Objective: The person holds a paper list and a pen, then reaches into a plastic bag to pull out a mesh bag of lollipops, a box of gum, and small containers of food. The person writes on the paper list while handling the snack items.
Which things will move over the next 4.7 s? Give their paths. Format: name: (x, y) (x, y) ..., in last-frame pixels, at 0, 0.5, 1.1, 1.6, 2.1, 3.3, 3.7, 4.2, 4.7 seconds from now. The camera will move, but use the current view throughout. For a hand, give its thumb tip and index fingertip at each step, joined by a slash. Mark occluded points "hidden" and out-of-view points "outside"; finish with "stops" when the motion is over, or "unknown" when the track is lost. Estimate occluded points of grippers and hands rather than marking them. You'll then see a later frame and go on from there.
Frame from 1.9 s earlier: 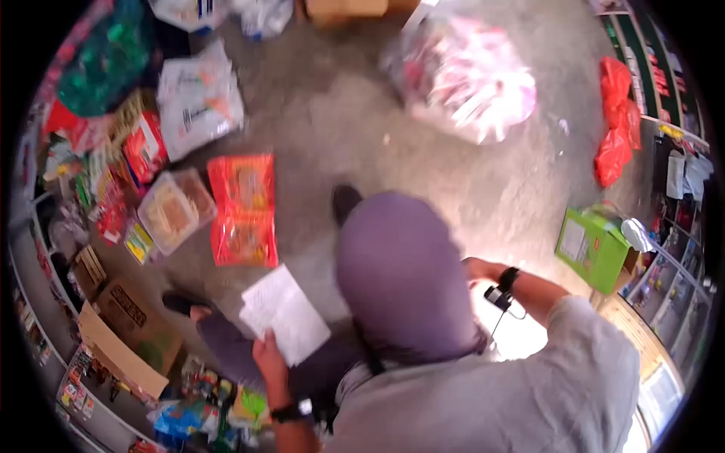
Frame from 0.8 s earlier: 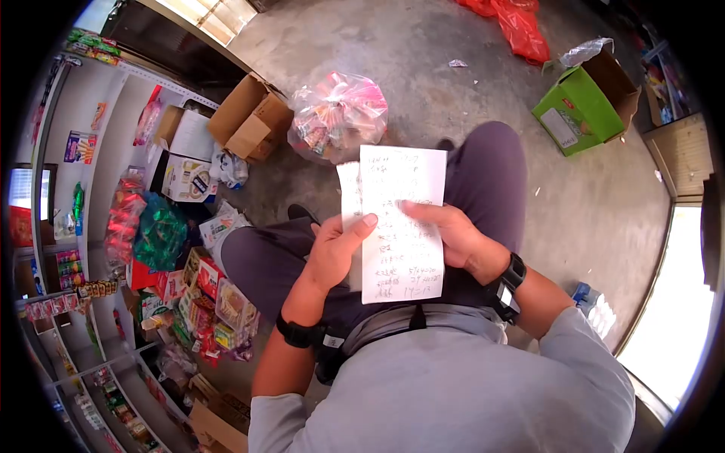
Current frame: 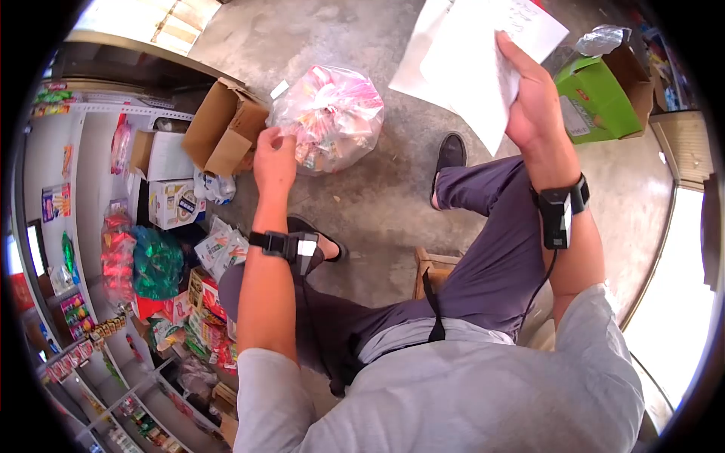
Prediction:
handwritten paper list: (473, 59) (444, 48) (456, 71) (447, 103) (405, 145) (396, 159) (398, 157) (402, 155) (406, 152)
clear plastic bag of snacks: (327, 118) (327, 129) (347, 194) (360, 210) stops
left hand: (292, 137)/(277, 130) (305, 151)/(303, 149) (302, 170)/(303, 172) (386, 272)/(382, 263) (357, 240)/(344, 240) (353, 246)/(350, 252) (359, 241)/(360, 247) (347, 245)/(340, 246) (362, 247)/(358, 238)
right hand: (501, 39)/(476, 30) (474, 13)/(459, 11) (491, 30)/(474, 26) (465, 43)/(449, 40) (409, 83)/(392, 88) (403, 89)/(387, 95) (404, 87)/(388, 94) (410, 85)/(393, 92) (420, 81)/(402, 87)

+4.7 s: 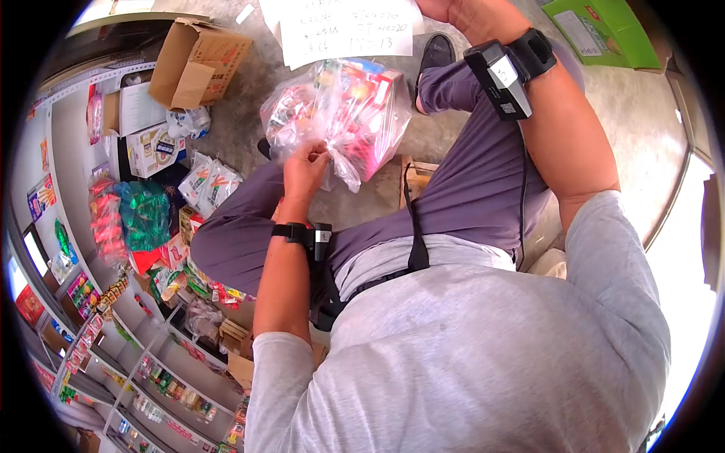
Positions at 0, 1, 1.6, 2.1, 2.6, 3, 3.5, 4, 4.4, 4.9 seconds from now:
handwritten paper list: (343, 27) (346, 16) outside outside outside outside outside outside stops
clear plastic bag of snacks: (336, 120) (340, 117) (342, 118) (343, 115) (340, 116) (343, 116) (345, 115) (346, 109) (340, 113) (344, 116)
left hand: (328, 154)/(324, 145) (325, 142)/(318, 141) (322, 136)/(323, 132) (323, 134)/(318, 132) (304, 152)/(300, 141) (328, 138)/(325, 134) (338, 133)/(326, 131) (301, 133)/(302, 127) (305, 139)/(294, 134) (325, 138)/(325, 134)

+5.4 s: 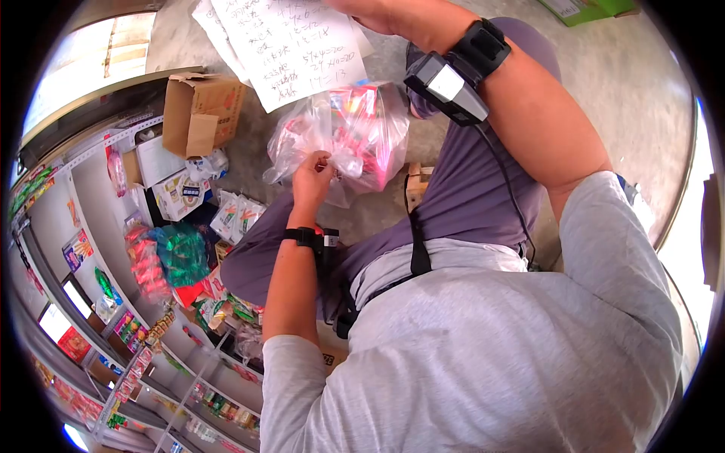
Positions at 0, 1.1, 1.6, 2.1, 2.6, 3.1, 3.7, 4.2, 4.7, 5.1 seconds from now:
handwritten paper list: (292, 46) (300, 43) (301, 47) (285, 58) (285, 60) (278, 136) (309, 221) (306, 140) (335, 21) (309, 12)
clear plastic bag of snacks: (340, 139) (339, 138) (339, 140) (336, 144) (332, 148) (359, 171) (308, 139) (280, 155) (302, 147) (331, 119)
black pen: hidden hidden hidden hidden hidden hidden hidden hidden (381, 66) (350, 25)
left hand: (330, 165)/(328, 157) (271, 161)/(267, 157) (326, 172)/(311, 162) (320, 168)/(311, 157) (294, 162)/(298, 155) (284, 163)/(278, 157) (291, 177)/(286, 171) (201, 205)/(202, 209) (206, 212)/(193, 211) (332, 128)/(330, 117)
right hand: outside/(282, 5) outside outside/(288, 6) (268, 10)/(270, 20) (268, 13)/(268, 23) (262, 126)/(273, 129) (310, 210)/(320, 197) (305, 117)/(308, 117) outside outside

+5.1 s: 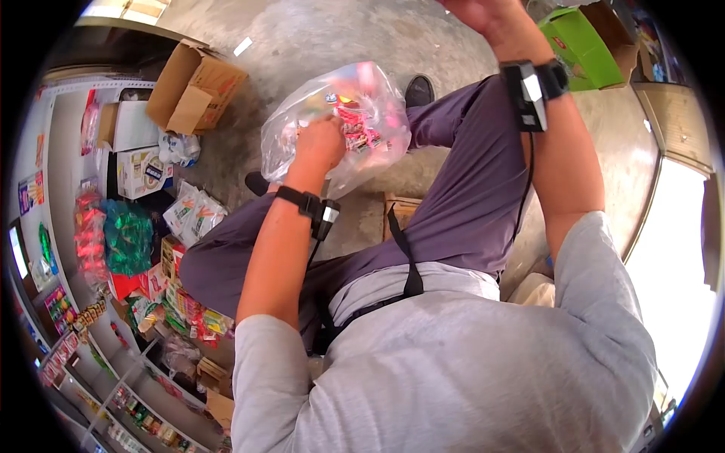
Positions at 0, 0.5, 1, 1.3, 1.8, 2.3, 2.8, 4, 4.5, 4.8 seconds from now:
handwritten paper list: (396, 14) (368, 1) (370, 2) (363, 7) (351, 16) (335, 19) (363, 2) outside outside outside
clear plastic bag of snacks: (338, 127) (340, 131) (333, 132) (323, 134) (324, 142) (330, 136) stops
mesh bag of lollipops with pink base: (351, 127) (351, 127) (351, 127) (351, 127) (317, 126) (322, 95) (413, 59) (261, 50) (258, 37) (252, 36)
black pen: (424, 39) (401, 2) (410, 6) (402, 7) (389, 13) (377, 14) (402, 14) outside outside outside
left hand: (339, 134)/(338, 124) (285, 139)/(283, 148) (264, 157)/(250, 160) (282, 168)/(275, 167) (283, 152)/(296, 152) (279, 148)/(289, 147) (221, 84)/(244, 84) (196, 72)/(202, 74) (211, 72)/(215, 80) (244, 85)/(246, 90)

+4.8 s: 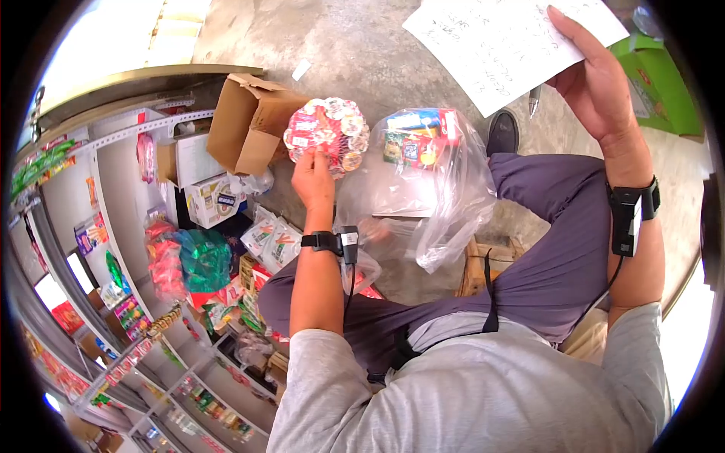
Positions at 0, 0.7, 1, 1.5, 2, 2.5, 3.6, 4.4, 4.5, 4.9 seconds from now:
handwritten paper list: (507, 45) (484, 36) (485, 27) (485, 33) (481, 36) (469, 30) (421, 173) (419, 179) (420, 188) (414, 203)
clear plastic bag of snacks: (417, 187) (417, 187) (417, 187) (417, 187) (417, 187) (415, 198) (420, 290) stops
mesh bag of lollipops with pink base: (326, 136) (320, 128) (315, 137) (318, 137) (313, 139) stops
black pen: (534, 99) (507, 105) (510, 103) (512, 105) (508, 105) (499, 102) hidden hidden hidden hidden
left hand: (319, 151)/(322, 153) (280, 142)/(289, 139) (275, 134)/(277, 134) (283, 140)/(284, 138) (322, 169)/(323, 170) (426, 257)/(408, 249) (335, 209)/(332, 183) (359, 214)/(358, 197) (364, 216)/(363, 195) (386, 221)/(380, 190)
right hand: (554, 13)/(530, 0) (522, 18)/(502, 17) (523, 11)/(501, 15) (520, 17)/(501, 15) (518, 13)/(497, 18) (514, 18)/(486, 17) (449, 170)/(421, 132) (447, 177)/(423, 140) (446, 184)/(425, 146) (440, 182)/(428, 161)

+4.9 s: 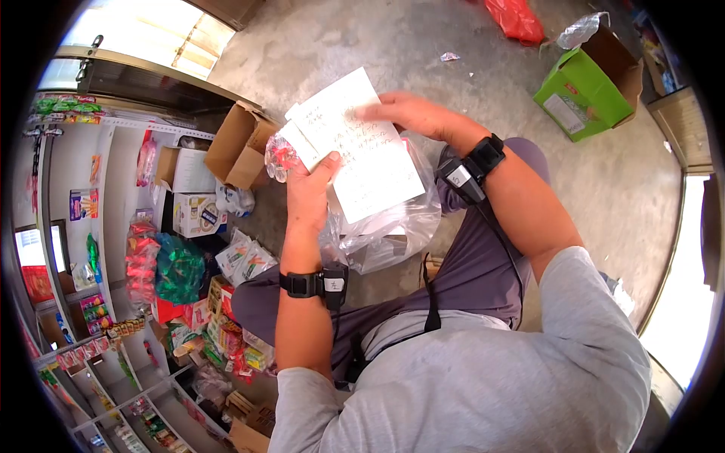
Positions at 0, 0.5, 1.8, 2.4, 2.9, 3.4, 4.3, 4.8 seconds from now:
handwritten paper list: (353, 145) (442, 200) (466, 218) (465, 217) (456, 217) stops
black pen: hidden (514, 140) (512, 225) (522, 219) (531, 223) (529, 220) (541, 224) (527, 202)
left hand: (335, 156)/(334, 143) (416, 203)/(415, 189) (442, 212)/(449, 202) (447, 212)/(450, 196) (438, 210)/(441, 193) (438, 210)/(440, 194) (436, 210)/(439, 195) (438, 214)/(440, 200)
right hand: (363, 117)/(363, 121) (522, 141)/(506, 108) (483, 221)/(487, 210) (494, 216)/(499, 206) (503, 218)/(508, 210) (502, 217)/(506, 208) (513, 214)/(518, 206) (497, 199)/(497, 188)

